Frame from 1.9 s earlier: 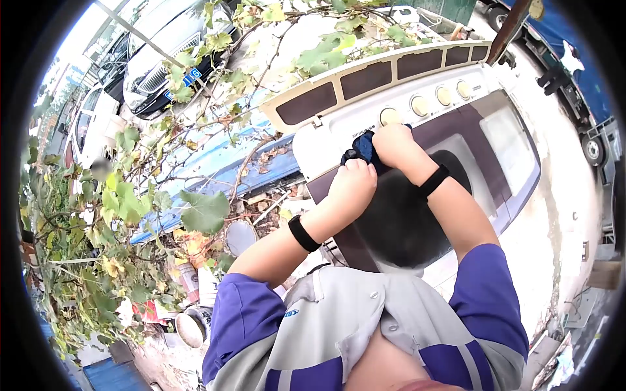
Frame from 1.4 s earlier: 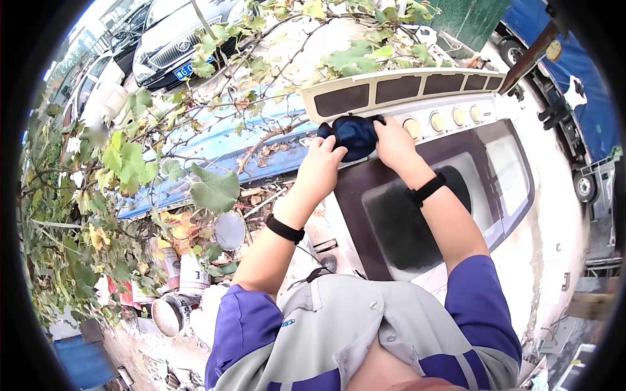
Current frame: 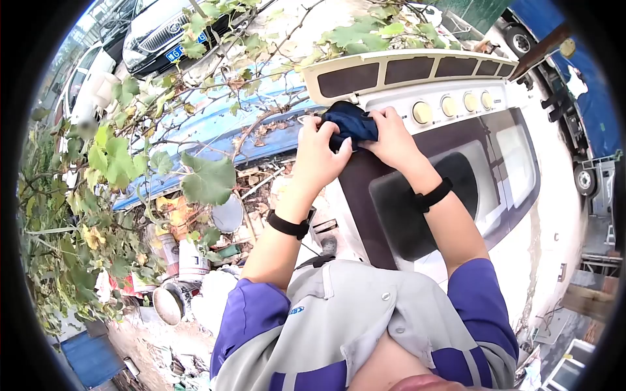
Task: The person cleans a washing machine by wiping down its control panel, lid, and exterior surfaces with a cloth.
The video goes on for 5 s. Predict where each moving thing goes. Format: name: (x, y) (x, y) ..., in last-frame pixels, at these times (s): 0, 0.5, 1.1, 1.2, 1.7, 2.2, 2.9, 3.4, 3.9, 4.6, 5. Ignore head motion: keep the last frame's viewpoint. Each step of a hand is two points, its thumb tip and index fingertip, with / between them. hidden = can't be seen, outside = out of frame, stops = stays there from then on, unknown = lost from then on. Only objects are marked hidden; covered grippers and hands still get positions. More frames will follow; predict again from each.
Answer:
dark blue cloth: (349, 123) (348, 128) (354, 126) (361, 117) (355, 127) (396, 92) (314, 150) (431, 85) (372, 105) (378, 107) (383, 105)
left hand: (347, 144)/(335, 133) (343, 152)/(340, 139) (350, 152)/(348, 140) (356, 143)/(355, 131) (351, 158)/(347, 145) (380, 117)/(386, 107) (309, 170)/(310, 154) (412, 106)/(425, 92) (359, 148)/(362, 141) (368, 142)/(372, 135) (375, 135)/(377, 131)
right hand: (363, 144)/(369, 116) (361, 146)/(363, 119) (370, 139)/(367, 124) (374, 131)/(373, 116) (375, 138)/(371, 124) (416, 97)/(411, 85) (329, 145)/(325, 143) (435, 97)/(442, 88) (379, 119)/(379, 118) (391, 125)/(396, 104) (401, 115)/(403, 104)

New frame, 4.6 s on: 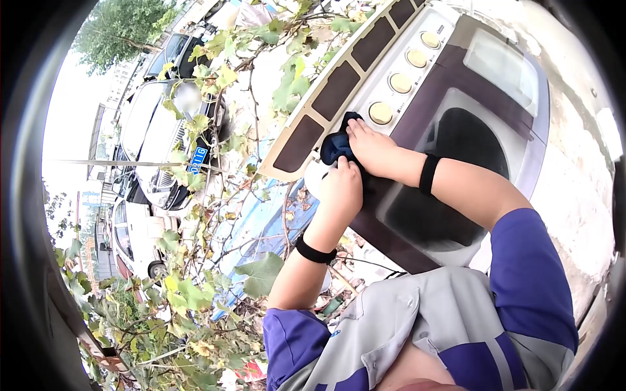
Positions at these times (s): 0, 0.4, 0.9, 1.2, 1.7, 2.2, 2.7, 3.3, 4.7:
dark blue cloth: (337, 146) (339, 141) (279, 219) (319, 216) (305, 194) (276, 227) (304, 238) (309, 233) (294, 122)
left hand: (349, 182)/(348, 173) (351, 171)/(350, 167) (288, 239)/(277, 226) (318, 224)/(310, 216) (288, 228)/(265, 201) (298, 237)/(292, 237) (301, 236)/(299, 230) (311, 243)/(305, 240) (300, 147)/(284, 138)
right hand: (361, 149)/(352, 127) (362, 134)/(356, 123) (301, 218)/(271, 197) (333, 211)/(303, 187) (324, 194)/(325, 176) (259, 225)/(261, 215) (268, 224)/(268, 206) (306, 210)/(301, 200) (310, 124)/(285, 117)

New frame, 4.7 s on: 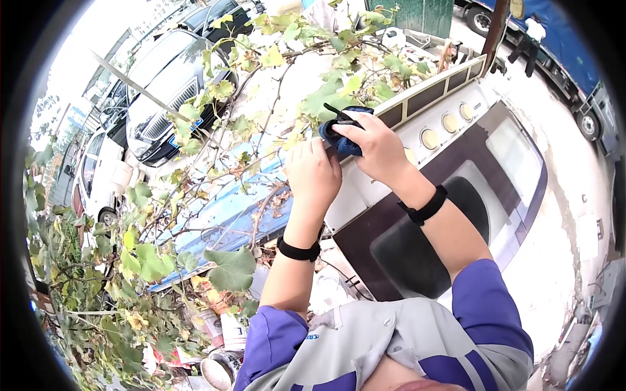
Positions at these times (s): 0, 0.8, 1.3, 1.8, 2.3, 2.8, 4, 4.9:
dark blue cloth: (342, 134) (375, 116) (405, 92) (421, 82) (404, 106) (441, 81) (293, 166) (407, 124)
hinged purple and beige control panel cover: (396, 110) (398, 113) (403, 107) (408, 105) (421, 100) (421, 102) (373, 124) (411, 109)
left hand: (332, 158)/(322, 144) (332, 160)/(320, 140) (350, 146)/(335, 133) (371, 138)/(360, 108) (376, 138)/(367, 115) (375, 143)/(367, 113) (241, 164)/(279, 148) (364, 147)/(351, 122)
right hand: (355, 142)/(338, 125) (382, 125)/(373, 112) (416, 100)/(407, 90) (430, 87)/(422, 76) (408, 121)/(403, 97) (448, 93)/(443, 74) (309, 175)/(291, 159) (411, 131)/(411, 114)

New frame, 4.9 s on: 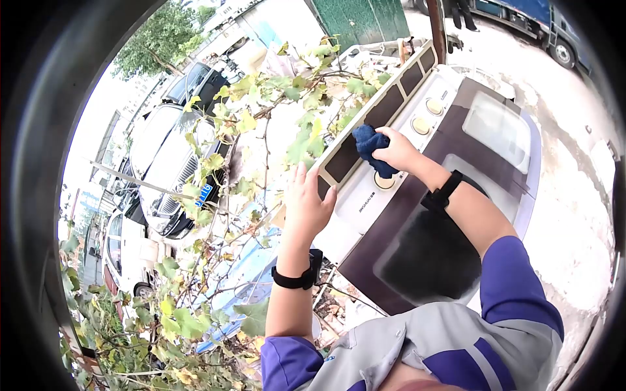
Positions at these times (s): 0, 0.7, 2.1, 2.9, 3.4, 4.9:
dark blue cloth: (372, 148) (377, 115) (398, 91) (385, 110) (400, 94) (379, 128)
hinged purple and beige control panel cover: (358, 138) (373, 118) (378, 115) (370, 121) (369, 123) (365, 127)
left hand: (332, 187)/(315, 168) (358, 154)/(338, 132) (361, 157)/(336, 132) (357, 156)/(339, 132) (351, 151)/(336, 132) (343, 158)/(336, 131)
right hand: (376, 153)/(373, 136) (379, 122)/(391, 109) (404, 101)/(403, 92) (393, 124)/(392, 117) (399, 93)/(405, 89) (384, 119)/(381, 115)

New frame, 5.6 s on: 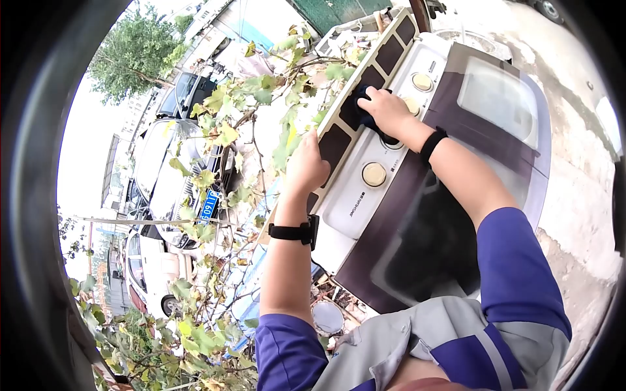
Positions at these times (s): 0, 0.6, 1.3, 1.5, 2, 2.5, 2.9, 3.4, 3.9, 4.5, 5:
dark blue cloth: (367, 109) (360, 129) (346, 148) (338, 172) (346, 187) (344, 180) (320, 213) (323, 165) (328, 187) (313, 193) (308, 200)
hinged purple and beige control panel cover: (348, 117) (347, 117) (344, 131) (344, 131) (344, 131) (343, 137) (344, 129) (343, 133) (347, 152) (341, 135) (353, 126)
left hand: (318, 160)/(311, 128) (322, 158)/(313, 137) (335, 225)/(342, 198) (350, 342)/(371, 321) (427, 353)/(445, 339) (284, 214)/(270, 205) (281, 214)/(268, 201) (283, 223)/(271, 202) (284, 194)/(287, 195) (274, 217)/(273, 213) (272, 222)/(272, 217)
right hand: (371, 110)/(365, 106) (369, 131)/(365, 129) (343, 183)/(340, 179) (342, 184)/(341, 180) (350, 176)/(339, 173) (354, 173)/(340, 163) (324, 207)/(315, 205) (325, 164)/(327, 153) (329, 183)/(310, 164) (308, 184)/(298, 174) (302, 188)/(299, 181)

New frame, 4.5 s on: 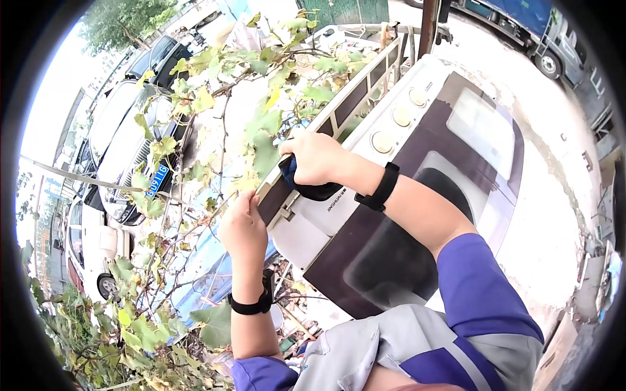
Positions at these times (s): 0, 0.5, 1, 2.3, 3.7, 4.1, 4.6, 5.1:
dark blue cloth: (298, 179) (292, 185) (296, 184) (382, 158) (487, 223) (493, 227) (500, 167) (475, 117)
hinged purple and beige control panel cover: (328, 127) (340, 121) (342, 119) (355, 111) (328, 115) stops
left hand: (252, 198)/(251, 193) (247, 204)/(247, 197) (255, 201)/(253, 194) (288, 224)/(288, 207) (463, 304)/(460, 282) (497, 247)/(491, 239) (514, 192)/(505, 178) (512, 161)/(500, 144)
right hand: (296, 168)/(285, 156) (290, 171)/(286, 163) (295, 169)/(288, 158) (383, 137)/(372, 122) (492, 228)/(493, 209) (496, 235)/(500, 221) (508, 169)/(507, 155) (481, 105)/(473, 99)

